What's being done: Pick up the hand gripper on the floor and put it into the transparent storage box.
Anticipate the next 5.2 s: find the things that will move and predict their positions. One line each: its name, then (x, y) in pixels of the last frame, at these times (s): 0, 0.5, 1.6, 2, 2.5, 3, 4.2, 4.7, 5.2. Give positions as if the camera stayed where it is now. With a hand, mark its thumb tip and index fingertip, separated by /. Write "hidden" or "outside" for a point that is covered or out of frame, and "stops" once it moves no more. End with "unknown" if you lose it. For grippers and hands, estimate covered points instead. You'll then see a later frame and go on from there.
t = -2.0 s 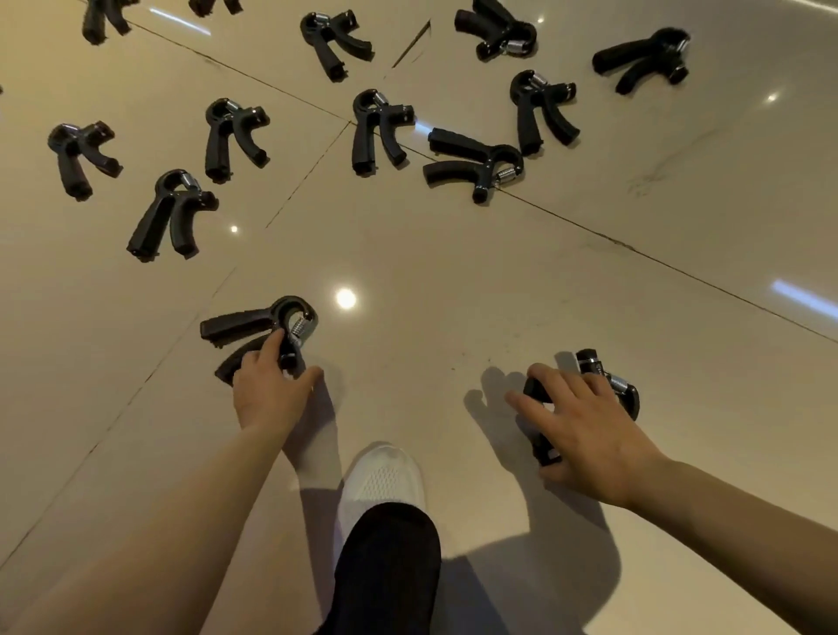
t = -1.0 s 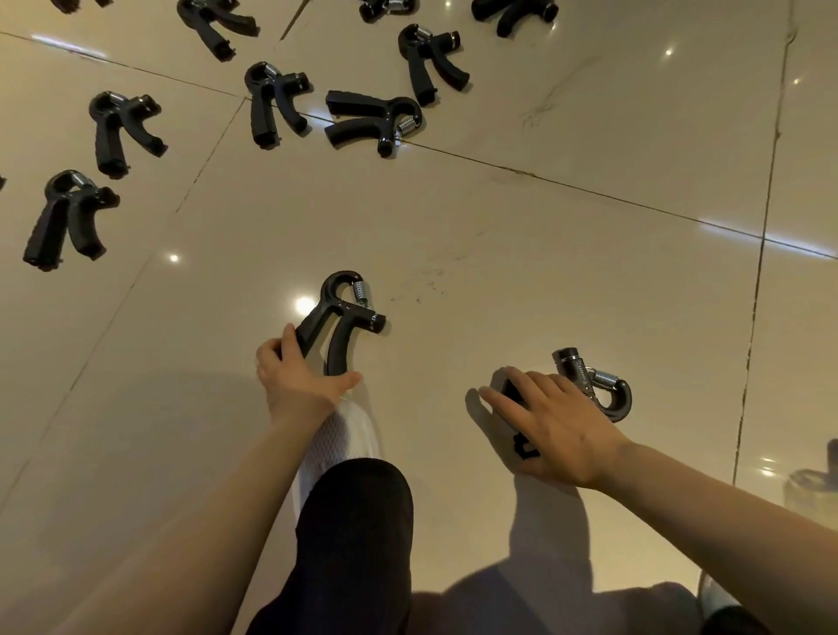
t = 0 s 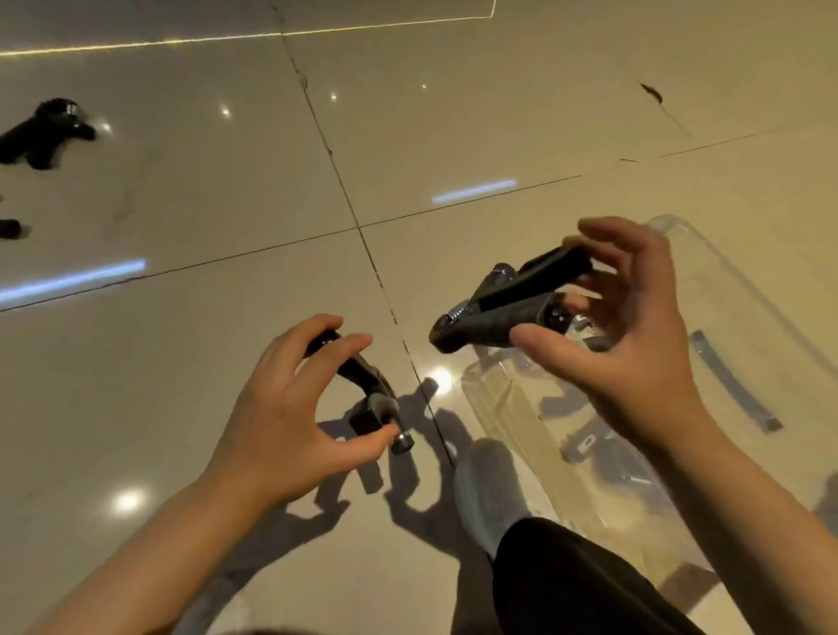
black hand gripper: (508, 308) outside (651, 377) (653, 388) (700, 386) stops
black hand gripper: (367, 386) (527, 387) (536, 373) (540, 373) (542, 366) (416, 312) (686, 335) (626, 412) (626, 409)
left hand: (390, 432)/(371, 341) (561, 442)/(559, 344) (553, 422)/(578, 357) (568, 413)/(580, 357) (573, 406)/(574, 351) (435, 365)/(380, 262) (605, 396)/(592, 306) (598, 396)/(590, 307) (596, 386)/(589, 308)
right hand: (515, 344)/(579, 224) (739, 341)/(831, 242) (584, 437)/(563, 369) (584, 446)/(564, 377) (659, 349)/(662, 317) (508, 355)/(496, 327) (722, 335)/(740, 305) (639, 392)/(663, 377) (623, 391)/(655, 387)

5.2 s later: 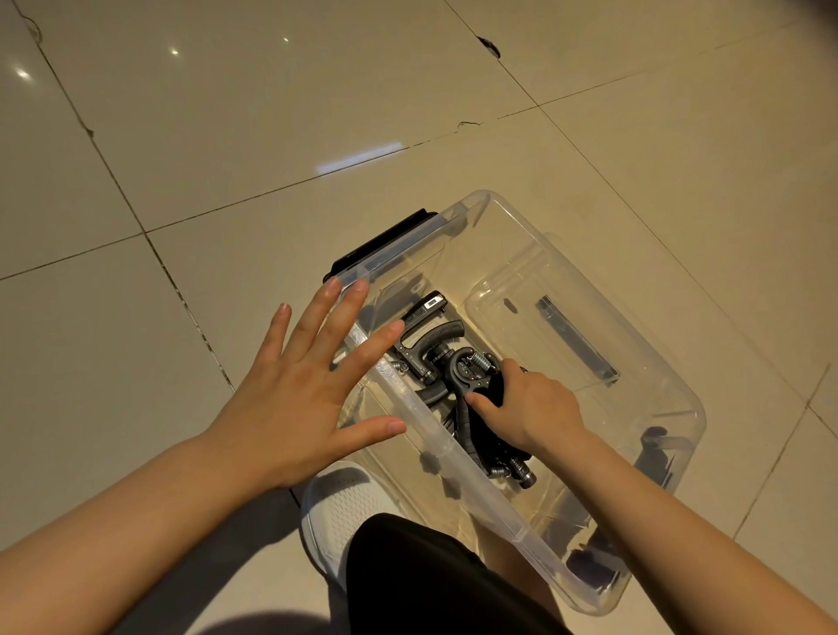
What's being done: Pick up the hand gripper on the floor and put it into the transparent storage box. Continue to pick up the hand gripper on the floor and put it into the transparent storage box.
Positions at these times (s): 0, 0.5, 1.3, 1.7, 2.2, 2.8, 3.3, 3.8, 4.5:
black hand gripper: (474, 399) (462, 386) (443, 392) (444, 387) (427, 350) (415, 340) (418, 332) (421, 425) hidden
left hand: (403, 412)/(395, 315) (403, 412)/(395, 315) (401, 413)/(394, 317) (400, 413)/(395, 317) (399, 414)/(394, 321) (397, 414)/(393, 323) (380, 408)/(393, 330) unknown
right hand: (466, 384)/(500, 370) (440, 396)/(461, 341) (444, 418)/(442, 390) (464, 441)/(468, 363) (478, 329)/(432, 297) (467, 335)/(443, 314) (469, 337)/(448, 315) (473, 361)/(417, 369) unknown

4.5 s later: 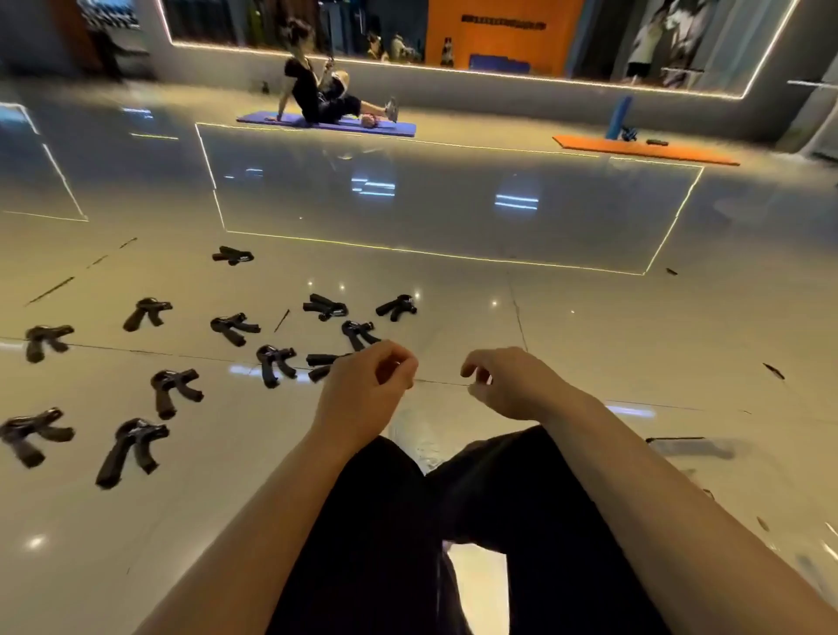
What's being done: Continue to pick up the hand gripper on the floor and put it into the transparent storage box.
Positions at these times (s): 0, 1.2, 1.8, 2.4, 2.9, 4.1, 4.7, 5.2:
black hand gripper: (174, 389) (174, 389) (174, 389) (171, 390) (161, 382) (439, 315) (749, 524) outside
black hand gripper: (134, 448) (134, 448) (134, 448) (132, 445) (93, 428) (367, 284) (634, 502) (734, 535)
left hand: (415, 362)/(419, 366) (99, 419)/(101, 418) (110, 425)/(84, 424) (135, 458)/(111, 448) (94, 435)/(69, 421) (388, 297)/(373, 255) (695, 557)/(664, 462) (819, 594)/(785, 497)
right hand: (466, 383)/(458, 373) (178, 380)/(183, 374) (165, 400)/(191, 382) (153, 410)/(182, 379) (151, 397)/(168, 367) (406, 328)/(439, 285) (697, 526)/(766, 477) outside

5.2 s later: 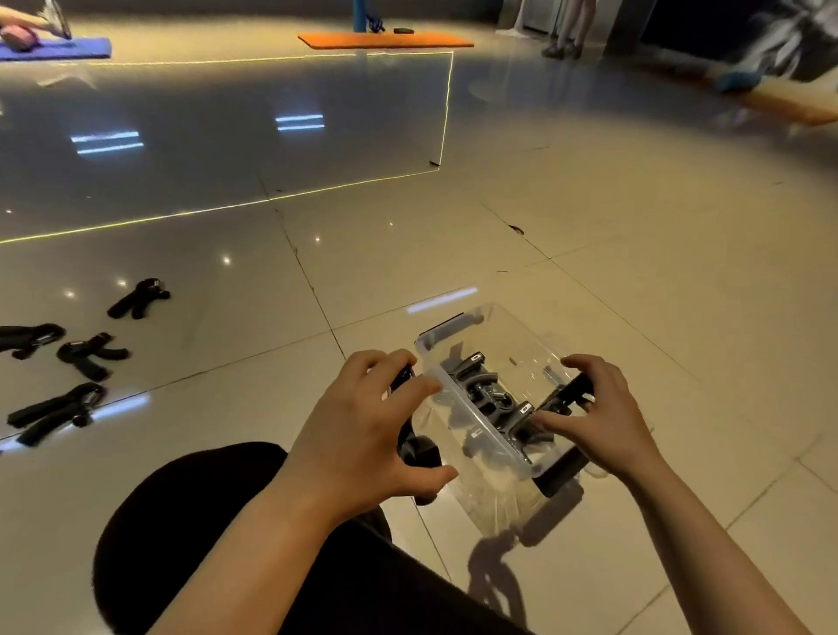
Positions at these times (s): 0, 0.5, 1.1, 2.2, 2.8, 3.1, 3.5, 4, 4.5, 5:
black hand gripper: (563, 399) (571, 386) (536, 396) (517, 422) (514, 424) (517, 429) (516, 434) (517, 433) (506, 414) (514, 419)
black hand gripper: (412, 439) (490, 385) (477, 398) (441, 380) (435, 380) (429, 382) (434, 378) (424, 378) (417, 362) (445, 322)
left hand: (456, 470)/(437, 386) (535, 398)/(495, 349) (509, 407)/(473, 367) (471, 387)/(443, 359) (465, 388)/(436, 358) (461, 390)/(433, 359) (463, 385)/(437, 354) (454, 387)/(432, 349) (451, 371)/(427, 330) (464, 304)/(421, 278)
right hand: (529, 417)/(555, 360) (550, 391)/(567, 351) (519, 376)/(542, 380) (531, 424)/(504, 394) (520, 425)/(508, 398) (528, 440)/(512, 412) (533, 445)/(505, 410) (540, 433)/(507, 402) (497, 416)/(492, 385) (484, 343)/(475, 330)

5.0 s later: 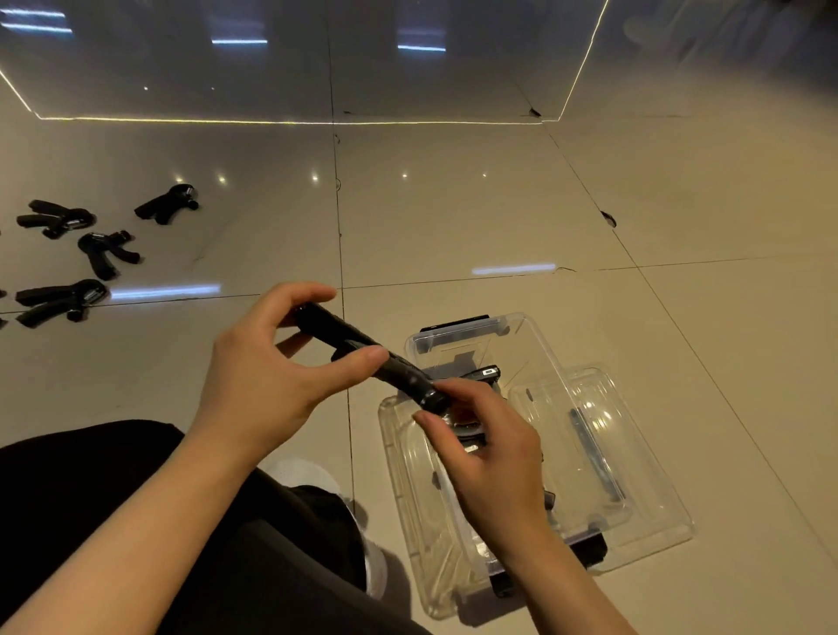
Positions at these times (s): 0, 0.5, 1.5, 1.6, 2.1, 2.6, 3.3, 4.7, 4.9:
black hand gripper: (380, 360) (473, 419) (453, 451) (449, 450) (518, 434) (468, 430) (467, 431) hidden hidden
left hand: (380, 359)/(347, 289) (411, 453)/(465, 355) (417, 521)/(429, 419) (424, 521)/(433, 411) (510, 491)/(489, 375) (474, 499)/(460, 427) (446, 485)/(457, 438) outside outside
right hand: (422, 413)/(426, 381) (506, 384)/(500, 381) (435, 501)/(481, 361) (435, 507)/(470, 362) (520, 478)/(514, 400) (488, 455)/(463, 409) (483, 454)/(461, 414) outside outside

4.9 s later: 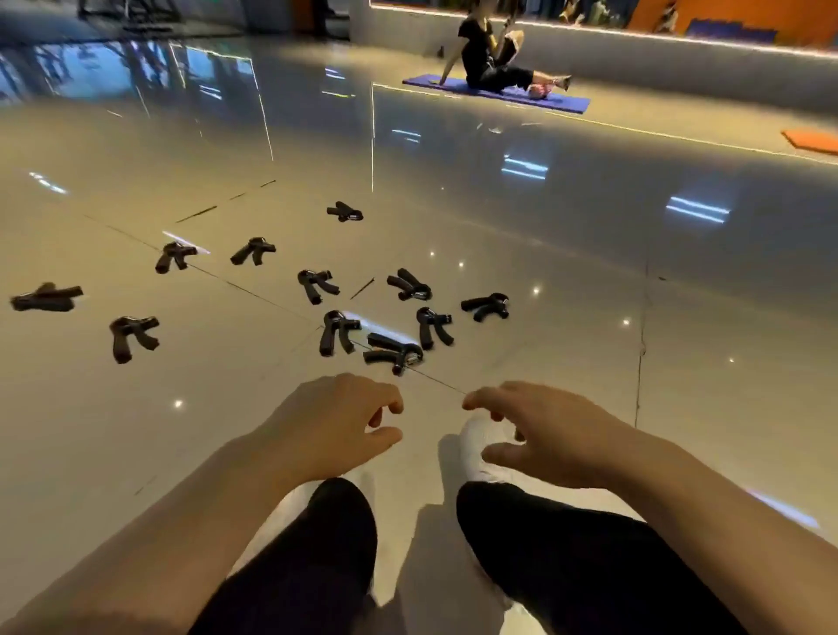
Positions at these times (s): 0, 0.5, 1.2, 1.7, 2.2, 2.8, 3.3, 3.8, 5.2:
black hand gripper: (433, 326) (433, 326) (433, 326) (433, 326) (439, 335) (449, 349) (452, 353) (534, 405) outside
black hand gripper: (394, 352) (394, 352) (394, 352) (394, 352) (397, 358) (395, 350) (403, 348) (443, 367) outside
left hand: (413, 421)/(417, 394) (388, 316)/(390, 301) (375, 300)/(377, 293) (373, 369)/(375, 347) (372, 363)/(380, 328) (388, 353)/(378, 339) (418, 355)/(410, 327) (470, 380)/(452, 348) outside
right hand: (471, 441)/(454, 395) (441, 334)/(429, 319) (409, 310)/(404, 306) (424, 341)/(427, 329) (432, 354)/(428, 345) (439, 359)/(454, 337) (445, 356)/(453, 327) (515, 409)/(525, 380) outside

